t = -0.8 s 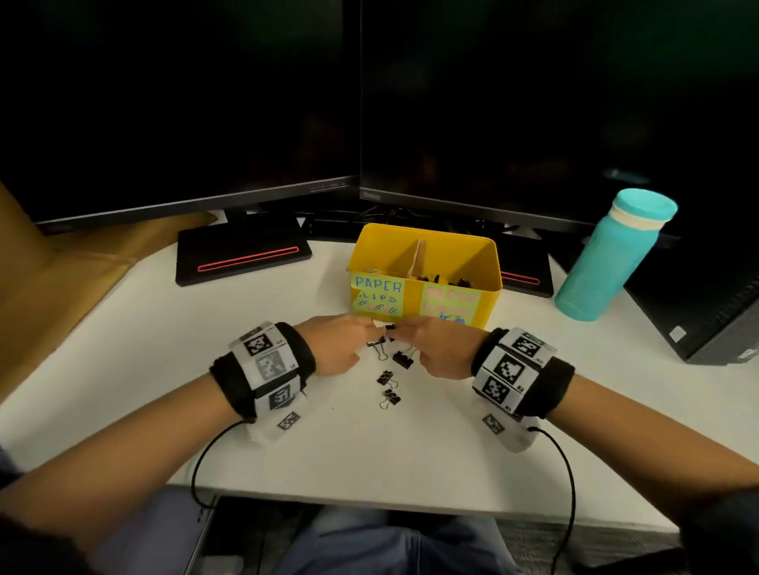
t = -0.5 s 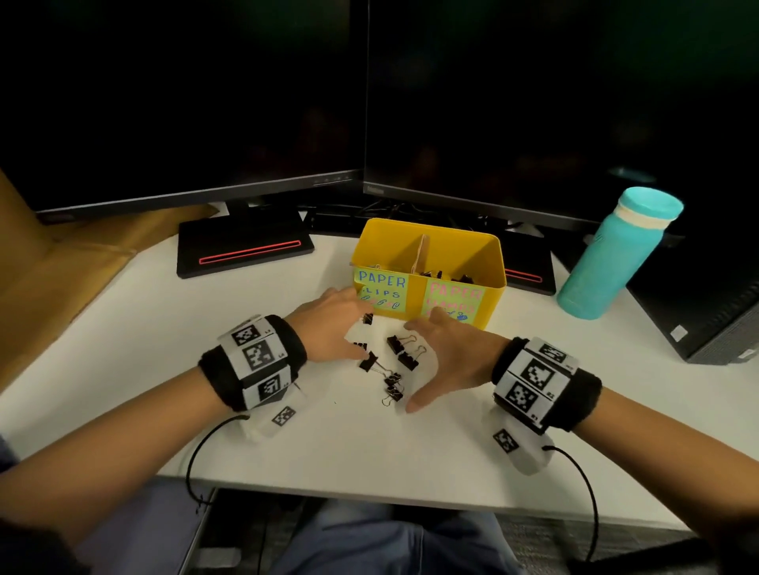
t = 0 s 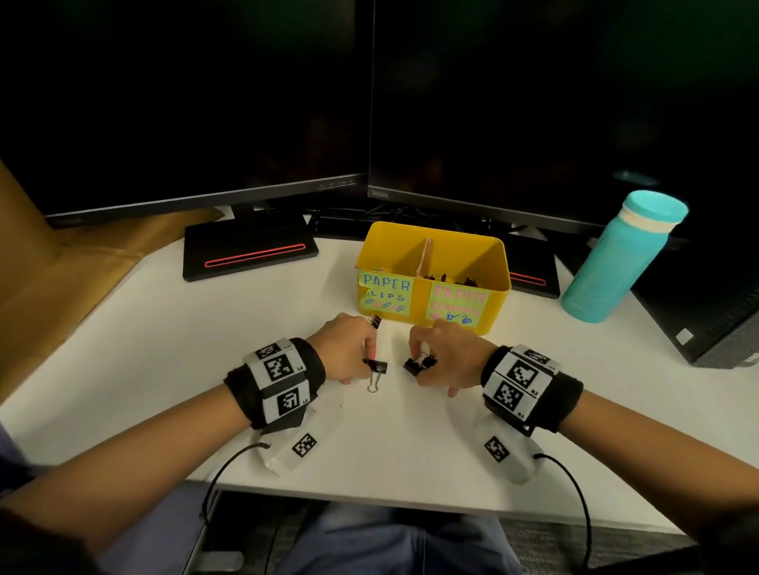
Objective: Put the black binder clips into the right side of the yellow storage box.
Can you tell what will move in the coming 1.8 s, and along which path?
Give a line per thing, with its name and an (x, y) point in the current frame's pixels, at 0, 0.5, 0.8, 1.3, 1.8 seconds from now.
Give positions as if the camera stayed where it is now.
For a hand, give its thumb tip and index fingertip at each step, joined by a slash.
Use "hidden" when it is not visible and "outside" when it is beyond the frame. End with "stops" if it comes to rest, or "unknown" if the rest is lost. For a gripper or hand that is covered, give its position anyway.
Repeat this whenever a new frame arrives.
small black binder clip: (376, 321) (376, 321) (373, 320) (369, 317) (326, 376)
bunch of black binder clips: (419, 364) (503, 248) hidden hidden hidden
black binder clip: (376, 369) (430, 349) (423, 331) (423, 331) (420, 337)
left hand: (364, 367)/(371, 363) (428, 300)/(429, 299) (447, 263)/(446, 263) (357, 343)/(364, 326) (353, 357)/(361, 329)
right hand: (420, 376)/(418, 360) (484, 253)/(485, 242) (482, 260)/(483, 251) (453, 382)/(443, 372) (431, 355)/(407, 339)

